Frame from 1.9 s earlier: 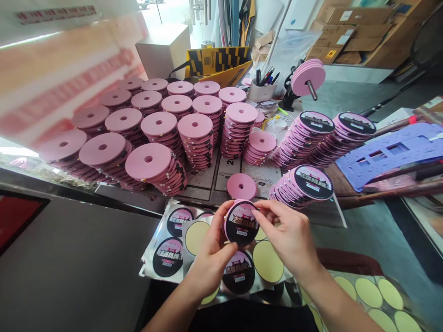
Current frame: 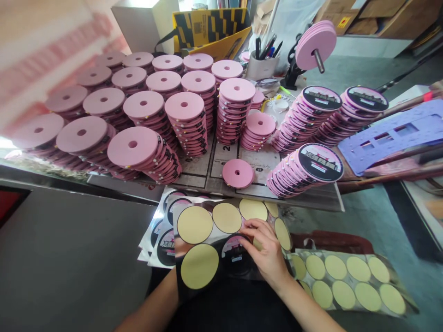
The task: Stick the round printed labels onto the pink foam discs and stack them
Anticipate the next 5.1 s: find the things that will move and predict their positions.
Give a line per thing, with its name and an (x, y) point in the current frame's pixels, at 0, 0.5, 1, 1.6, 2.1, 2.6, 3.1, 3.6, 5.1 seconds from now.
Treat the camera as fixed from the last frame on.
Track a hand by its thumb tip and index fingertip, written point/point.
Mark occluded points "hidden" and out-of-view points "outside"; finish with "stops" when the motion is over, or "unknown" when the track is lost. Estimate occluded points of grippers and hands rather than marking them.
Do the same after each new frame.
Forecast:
round black and pink label: (237, 255) (234, 254) (231, 226) (228, 191) (232, 213) (234, 213) (233, 213) (234, 212) (324, 149)
pink foam disc: (237, 172) (237, 172) (237, 172) (230, 189) (230, 213) (232, 212) (233, 213) (234, 212) (323, 151)
silver backing sheet with yellow circles: hidden hidden (223, 252) (223, 252) (223, 252) (223, 252) (223, 252) (223, 252) (240, 237)

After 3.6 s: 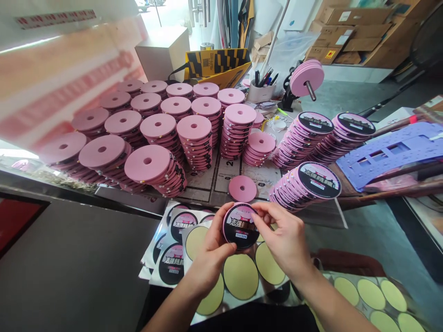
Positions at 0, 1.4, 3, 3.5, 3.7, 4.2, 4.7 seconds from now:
round black and pink label: (242, 226) (325, 169) stops
pink foam disc: (241, 226) (325, 171) stops
silver backing sheet with yellow circles: (238, 265) (244, 253) hidden (364, 302) (365, 301) stops
left hand: (240, 247)/(233, 205) (203, 243)/(202, 225) (178, 236)/(178, 217) (248, 228)/(260, 214) (268, 235)/(281, 221) (263, 239)/(275, 222) (262, 240)/(272, 224)
right hand: (255, 213)/(250, 209) (307, 235)/(304, 247) unknown

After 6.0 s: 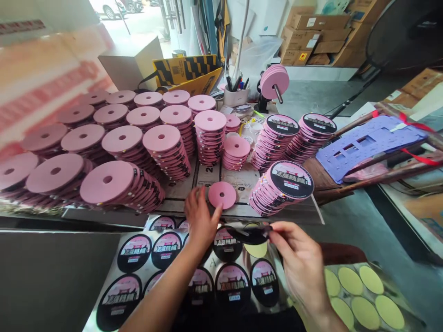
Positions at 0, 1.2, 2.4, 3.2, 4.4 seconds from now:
pink foam disc: (222, 195) (226, 255) (220, 245) (220, 244) (306, 177)
round black and pink label: (248, 231) (231, 248) (225, 247) (223, 247) (307, 176)
left hand: (219, 208)/(211, 194) (219, 266)/(214, 228) (219, 276)/(206, 225) (219, 270)/(206, 224) (210, 257)/(213, 230)
right hand: (273, 238)/(272, 235) (245, 245)/(248, 236) (240, 244)/(243, 239) (239, 243)/(242, 240) (312, 187)/(317, 168)

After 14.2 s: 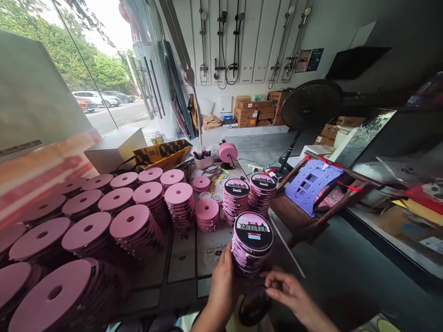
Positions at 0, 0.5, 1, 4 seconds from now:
pink foam disc: (253, 233) (271, 209) (275, 210) (275, 210)
round black and pink label: (253, 231) (271, 207) (275, 209) (275, 209)
round black and pink label: (254, 306) (267, 259) hidden (229, 277)
stack of labelled pink discs: (251, 247) (267, 222) stops
left hand: (241, 275)/(235, 243) (261, 246)/(251, 223) (215, 250)/(206, 233) (204, 292)/(196, 268)
right hand: (265, 287)/(267, 289) (277, 253)/(279, 255) (291, 271)/(289, 275) (232, 257)/(234, 259)

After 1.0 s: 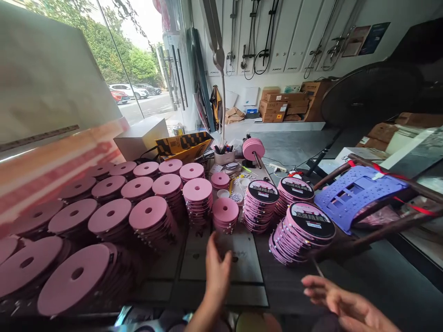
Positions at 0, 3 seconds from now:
left hand: (231, 252)/(222, 232) (216, 295)/(209, 266)
right hand: (331, 305)/(325, 307) (252, 268)/(254, 270)

